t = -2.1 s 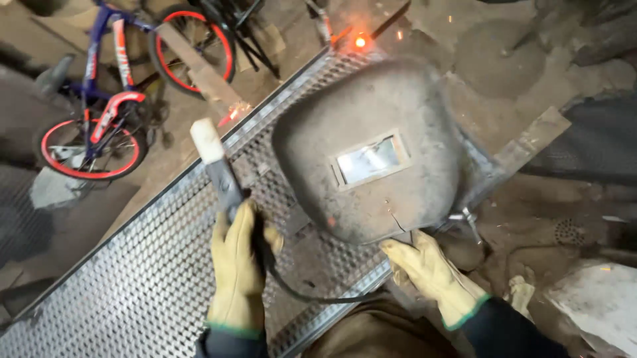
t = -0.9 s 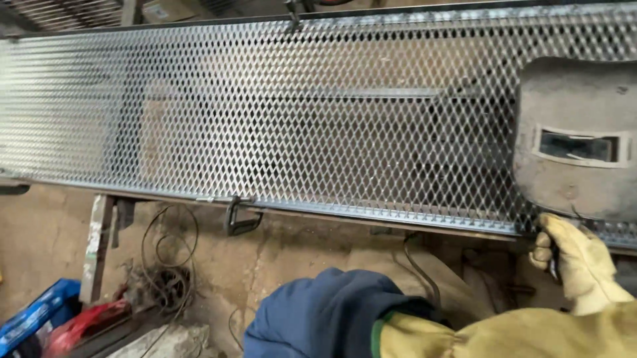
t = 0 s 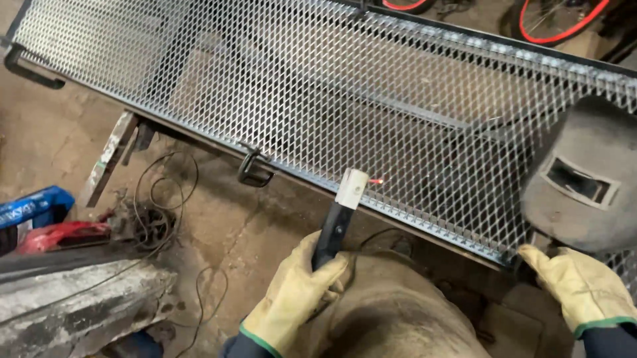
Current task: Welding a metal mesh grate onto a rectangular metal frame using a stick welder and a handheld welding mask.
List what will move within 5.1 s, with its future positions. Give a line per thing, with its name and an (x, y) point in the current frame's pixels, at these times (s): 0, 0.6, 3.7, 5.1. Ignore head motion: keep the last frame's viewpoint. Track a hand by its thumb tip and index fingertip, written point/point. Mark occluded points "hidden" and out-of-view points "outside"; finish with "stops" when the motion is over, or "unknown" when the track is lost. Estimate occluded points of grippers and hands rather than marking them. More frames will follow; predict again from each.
dark gray handheld welding mask: (585, 179) hidden (599, 150) outside
black and white electrode holder with cable: (338, 219) (323, 273) (337, 260) (289, 204)
short spent electrode stub: (375, 182) (346, 235) (369, 247) (307, 153)
left hand: (347, 259)/(336, 236) (328, 310)/(287, 282) (331, 285)/(321, 268) (306, 228)/(305, 218)
right hand: (532, 239)/(517, 230) (316, 295)/(310, 294) (547, 229)/(543, 232) (540, 260)/(525, 266)

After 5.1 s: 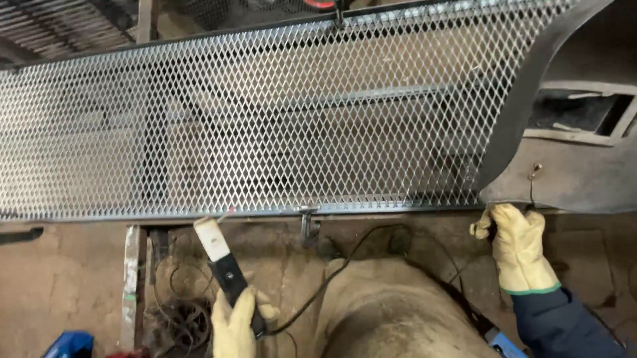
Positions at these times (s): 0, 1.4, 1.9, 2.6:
dark gray handheld welding mask: (572, 114) (555, 204) (506, 227) (493, 235)
black and white electrode holder with cable: (228, 273) (324, 124) (334, 136) (341, 128)
short spent electrode stub: (225, 215) (368, 130) (369, 146) (378, 136)
left hand: (253, 290)/(253, 277) (303, 130)/(311, 122) (311, 126)/(319, 133) (322, 129)/(328, 119)
right hand: (502, 207)/(492, 217) (441, 242)/(424, 247) (403, 244)/(398, 243) (397, 253)/(398, 252)

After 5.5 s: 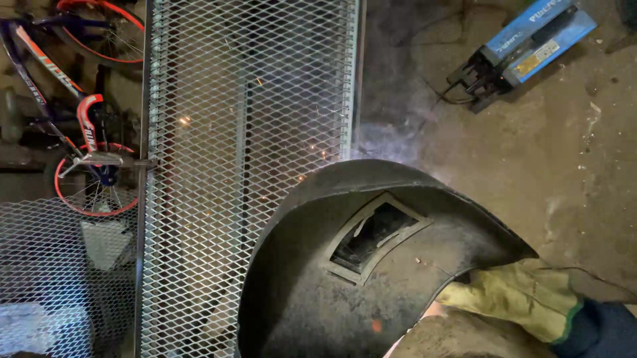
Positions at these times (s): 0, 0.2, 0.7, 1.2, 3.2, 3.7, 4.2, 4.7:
dark gray handheld welding mask: (376, 249) (390, 239) (282, 213) (196, 260) stops
black and white electrode holder with cable: hidden hidden (298, 327) outside (485, 281) (432, 349) outside (473, 353)
long gray welding electrode: hidden hidden hidden hidden (345, 307) (412, 141) (444, 219) (444, 195)
left hand: (293, 319)/(287, 305) (299, 290)/(290, 278) (322, 353)/(287, 339) outside (528, 290)/(487, 288) (438, 348)/outside outside outside
right hand: (480, 334)/(483, 336) (469, 273)/(475, 280) (391, 166)/(395, 162) (388, 184)/(394, 178) (334, 347)/(332, 326) (431, 181)/(432, 172) (439, 217)/(445, 229) (439, 190)/(446, 204)

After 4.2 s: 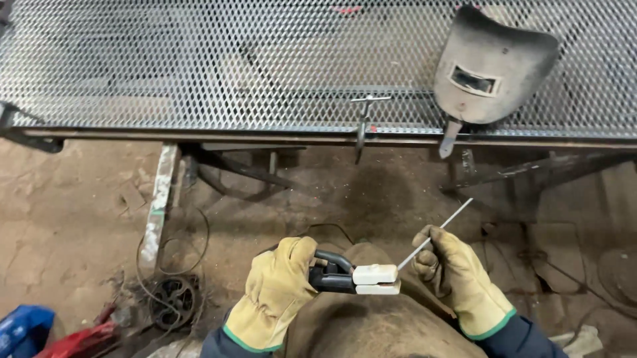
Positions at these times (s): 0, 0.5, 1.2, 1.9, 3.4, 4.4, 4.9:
dark gray handheld welding mask: (488, 72) (488, 72) (488, 72) (488, 72) (616, 114) (560, 221) (513, 191)
black and white electrode holder with cable: (346, 279) (359, 265) (369, 249) (358, 244) (276, 123) (295, 113) (324, 108)
long gray welding electrode: (435, 234) (440, 237) (450, 234) (451, 226) (375, 143) (357, 158) (366, 139)
left hand: (310, 267)/(311, 248) (327, 253)/(328, 231) (346, 234)/(346, 214) (354, 244)/(345, 211) (275, 143)/(277, 127) (286, 129)/(290, 126) (320, 119)/(318, 108)
right hand: (439, 229)/(422, 240) (445, 232)/(430, 242) (454, 233)/(439, 240) (450, 237)/(433, 236) (471, 243)/(465, 242) (413, 280)/(399, 274) (407, 241)/(394, 241)

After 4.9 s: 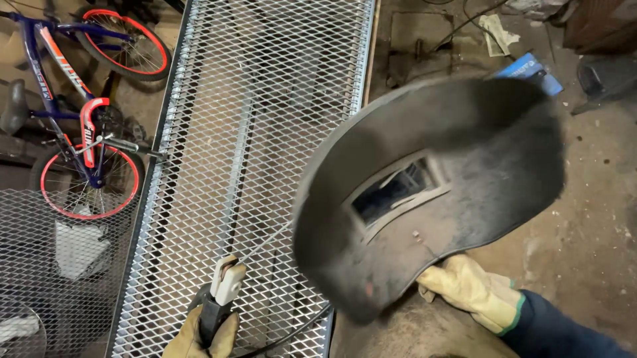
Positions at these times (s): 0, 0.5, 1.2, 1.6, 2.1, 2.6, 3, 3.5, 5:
dark gray handheld welding mask: (423, 189) (386, 224) (386, 224) (473, 142) (384, 219) (386, 220) (388, 218) (458, 153) (410, 198)
black and white electrode holder with cable: (218, 301) (217, 299) (224, 304) (218, 306) (220, 304) (223, 312) (231, 305) (222, 311) (225, 302)
long gray welding electrode: (269, 240) (251, 254) (278, 236) (292, 227) (254, 256) (271, 246) (283, 239) (297, 230) (277, 244)
left hand: (232, 318)/(216, 305) (233, 313)/(215, 302) (240, 317)/(219, 303) (232, 322)/(212, 305) (236, 320)/(217, 301) (237, 324)/(221, 305) (236, 326)/(219, 309) (223, 317)/(230, 310) (223, 327)/(235, 307)
right hand: (418, 270)/(410, 274) (407, 287)/(404, 291) (406, 286)/(403, 288) (436, 255)/(423, 265) (406, 281)/(410, 291) (407, 282)/(406, 286) (406, 283)/(404, 285) (432, 256)/(421, 260) (415, 268)/(412, 274)

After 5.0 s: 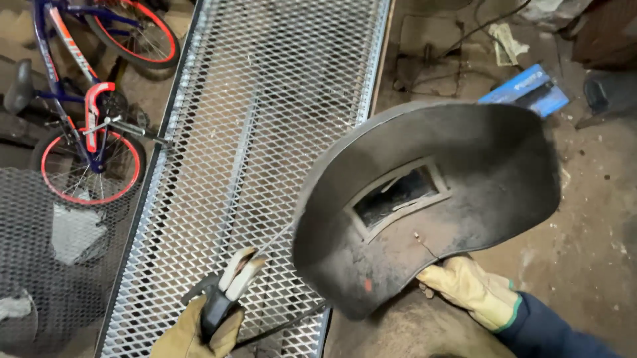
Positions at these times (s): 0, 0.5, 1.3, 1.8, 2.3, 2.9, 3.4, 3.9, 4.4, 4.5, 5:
dark gray handheld welding mask: (416, 197) (440, 164) (481, 149) (434, 169) (385, 214) (386, 214) (386, 215) (409, 191) (504, 123) (497, 126) (491, 129)
black and white electrode holder with cable: (224, 294) (225, 295) (207, 289) (213, 284) (210, 286) (213, 283) (214, 283) (209, 288) (217, 284) (218, 285) (224, 284)
long gray welding electrode: (277, 237) (292, 224) (288, 212) (283, 216) (255, 235) (256, 235) (254, 233) (263, 228) (289, 205) (291, 207) (294, 209)
left hand: (222, 318)/(234, 299) (223, 307)/(236, 298) (209, 313)/(204, 295) (189, 300)/(209, 290) (191, 300)/(206, 292) (187, 293)/(210, 291) (187, 293)/(209, 288) (206, 302)/(205, 293) (227, 305)/(213, 288) (235, 303)/(212, 287) (240, 302)/(220, 284)
right hand: (417, 264)/(413, 271) (426, 254)/(418, 256) (437, 254)/(423, 262) (424, 258)/(413, 259) (412, 275)/(409, 276) (410, 275)/(403, 274) (409, 273)/(403, 269) (420, 263)/(415, 270) (456, 239)/(453, 250) (451, 244)/(446, 256) (441, 241)/(439, 261)

